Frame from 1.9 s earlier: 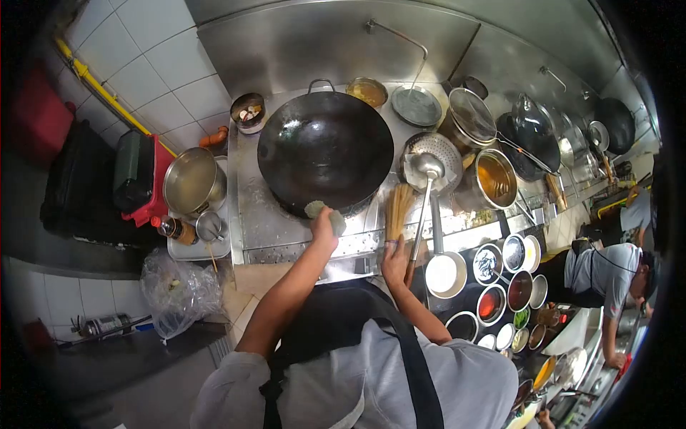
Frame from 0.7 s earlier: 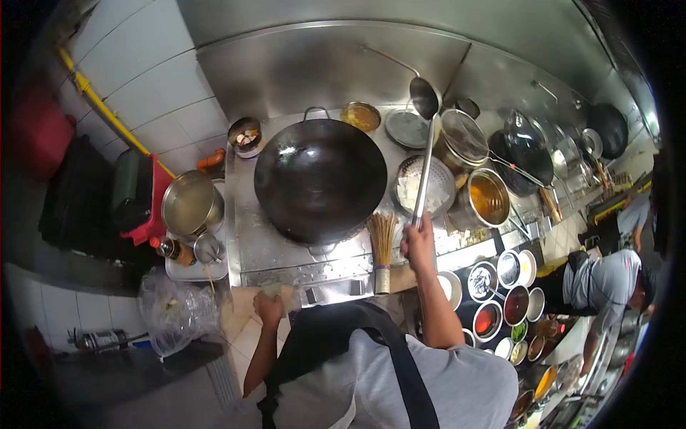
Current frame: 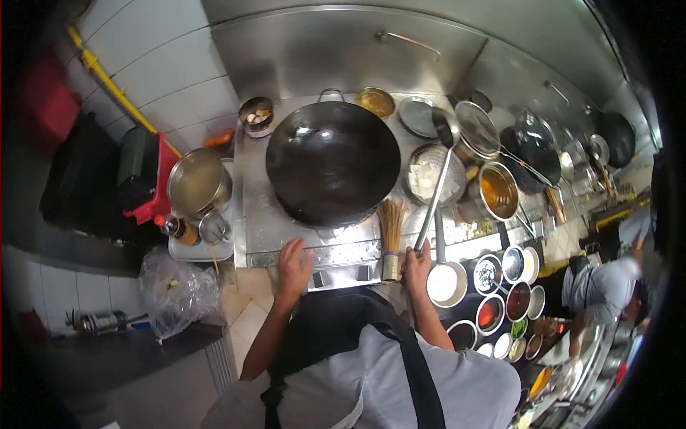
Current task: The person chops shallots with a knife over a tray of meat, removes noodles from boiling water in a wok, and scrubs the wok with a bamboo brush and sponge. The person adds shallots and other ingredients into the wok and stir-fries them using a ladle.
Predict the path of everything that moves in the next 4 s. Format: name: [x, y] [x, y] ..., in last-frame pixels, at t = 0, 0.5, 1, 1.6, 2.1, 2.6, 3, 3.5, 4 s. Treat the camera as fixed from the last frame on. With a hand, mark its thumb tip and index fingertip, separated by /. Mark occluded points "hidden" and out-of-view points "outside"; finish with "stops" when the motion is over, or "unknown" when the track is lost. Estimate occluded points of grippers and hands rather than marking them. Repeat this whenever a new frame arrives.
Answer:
long steel ladle with wooden grip: [437, 191] [494, 233] [499, 242] [418, 220] [429, 222] [421, 233] stops
handful of sliced shallots: hidden hidden hidden hidden hidden hidden hidden [442, 367] [465, 376]
left hand: [311, 250]/[301, 239] [353, 223]/[353, 217] [351, 223]/[351, 217] [342, 230]/[342, 222] [283, 289]/[283, 284] [304, 303]/[307, 299] [347, 319]/[348, 315] [374, 333]/[375, 330] [361, 328]/[362, 324]
right hand: [411, 248]/[418, 236] [465, 271]/[474, 257] [481, 271]/[485, 262] [424, 268]/[425, 245] [410, 265]/[429, 248] [417, 309]/[422, 303] [455, 368]/[469, 371] [465, 376]/[473, 374] [481, 372]/[483, 370]

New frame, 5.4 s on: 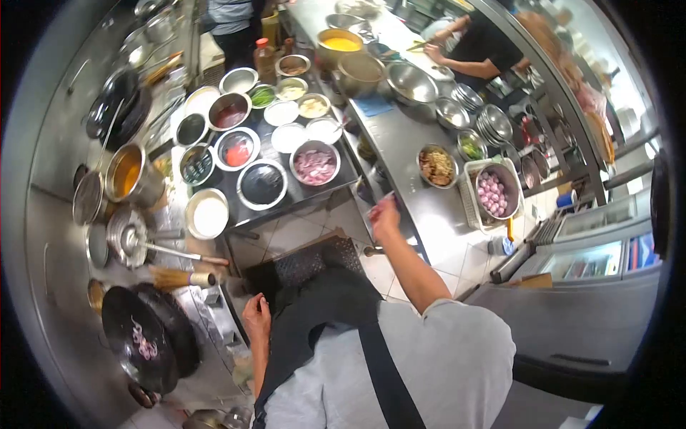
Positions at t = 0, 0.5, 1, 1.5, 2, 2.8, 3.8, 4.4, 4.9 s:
green cloth pad: [244, 370] [244, 370] [244, 370] [244, 370] [244, 370] [244, 370] [244, 373] [183, 348] [190, 338]
long steel ladle with wooden grip: [174, 252] [174, 252] [174, 252] [174, 252] [157, 247] [286, 170] [137, 318] [139, 320] [154, 322]
small steel bowl: [437, 166] [403, 170] [173, 308] [104, 356] [129, 379] [394, 164] hidden hidden hidden
left hand: [262, 295]/[260, 291] [347, 212]/[341, 207] [166, 329]/[167, 335] [119, 360]/[120, 362] [140, 388]/[140, 388] [375, 171]/[369, 170] [243, 367]/[244, 379] [176, 356]/[181, 346] [183, 330]/[183, 331]
right hand: [387, 194]/[380, 200] [409, 186]/[402, 194] [265, 271]/[258, 262] [232, 267]/[230, 252] [194, 266]/[196, 262] [358, 235]/[341, 204] [165, 322]/[147, 315] [158, 318]/[143, 316] [157, 286]/[141, 297]

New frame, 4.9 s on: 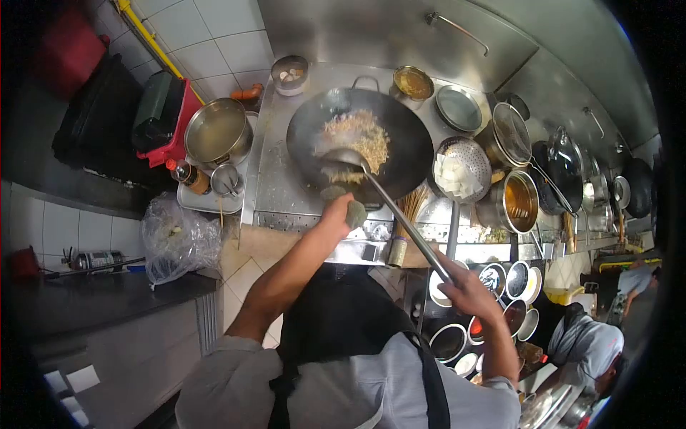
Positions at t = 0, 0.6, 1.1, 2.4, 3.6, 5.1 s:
large black wok: [359, 146] [362, 147] [361, 142] [360, 131] [358, 157] [371, 141]
green cloth pad: [345, 205] [337, 206] [336, 204] [346, 193] [338, 233] [338, 192]
long steel ladle with wooden grip: [394, 210] [396, 193] [416, 156] [394, 188] [398, 180] [412, 219]
left hand: [355, 198]/[354, 198] [346, 196]/[345, 198] [346, 200]/[346, 194] [350, 182]/[352, 182] [350, 218]/[350, 211] [346, 175]/[347, 179]
right hand: [440, 280]/[438, 243] [440, 262]/[439, 223] [441, 232]/[445, 195] [444, 241]/[429, 210] [423, 248]/[427, 212] [398, 262]/[410, 235]

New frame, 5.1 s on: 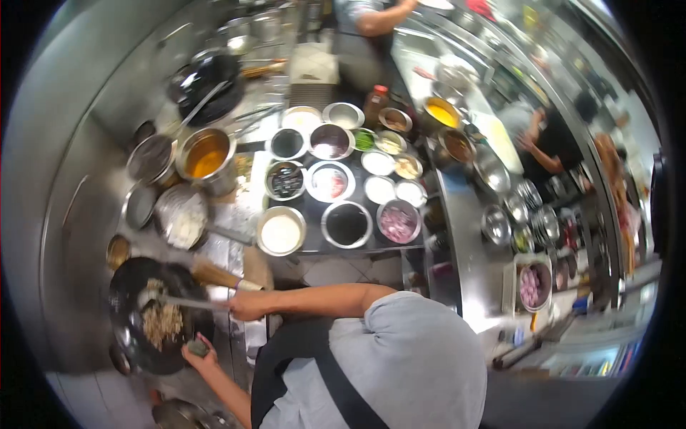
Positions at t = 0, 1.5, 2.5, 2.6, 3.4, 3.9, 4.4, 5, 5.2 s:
green cloth pad: [197, 347] [211, 343] [201, 338] [201, 341] [208, 341] [201, 344] [239, 363] [286, 322] [297, 347]
long steel ladle with wooden grip: [193, 304] [187, 298] [165, 292] [155, 289] [193, 301] [199, 307] [209, 312] stops
left hand: [184, 339]/[189, 337] [209, 337]/[209, 334] [191, 334]/[193, 333] [189, 337]/[191, 335] [201, 337]/[202, 334] [192, 338]/[193, 337] [228, 355]/[232, 349] [301, 342]/[284, 333] [310, 349]/[289, 343]
right hand: [237, 309]/[213, 298] [218, 293]/[190, 294] [196, 306]/[173, 300] [184, 307]/[161, 301] [226, 297]/[195, 300] [232, 302]/[201, 302] [269, 295]/[269, 281] [468, 232]/[452, 231] [471, 221]/[465, 224]

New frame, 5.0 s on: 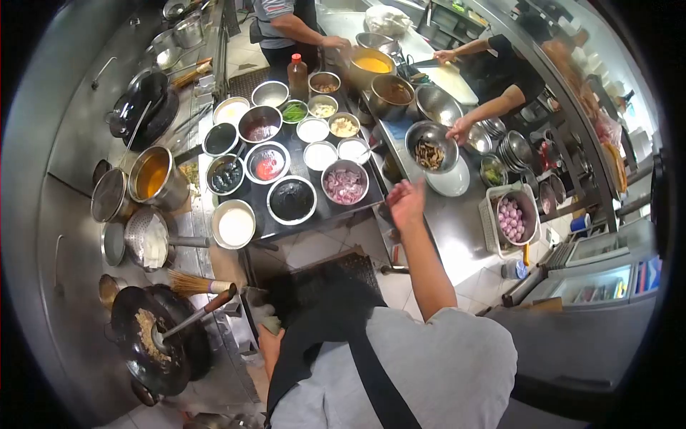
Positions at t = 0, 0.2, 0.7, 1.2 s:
green cloth pad: [263, 311] [280, 333] [289, 366] [295, 394]
steel mixing bowl: [431, 148] [433, 151] [163, 219] [106, 333]
left hand: [281, 327]/[264, 322] [292, 332]/[272, 331] [298, 364]/[288, 373] [298, 388]/[293, 398]
right hand: [418, 176]/[401, 179] [422, 164]/[416, 168] [191, 225]/[190, 221] [118, 315]/[103, 307]

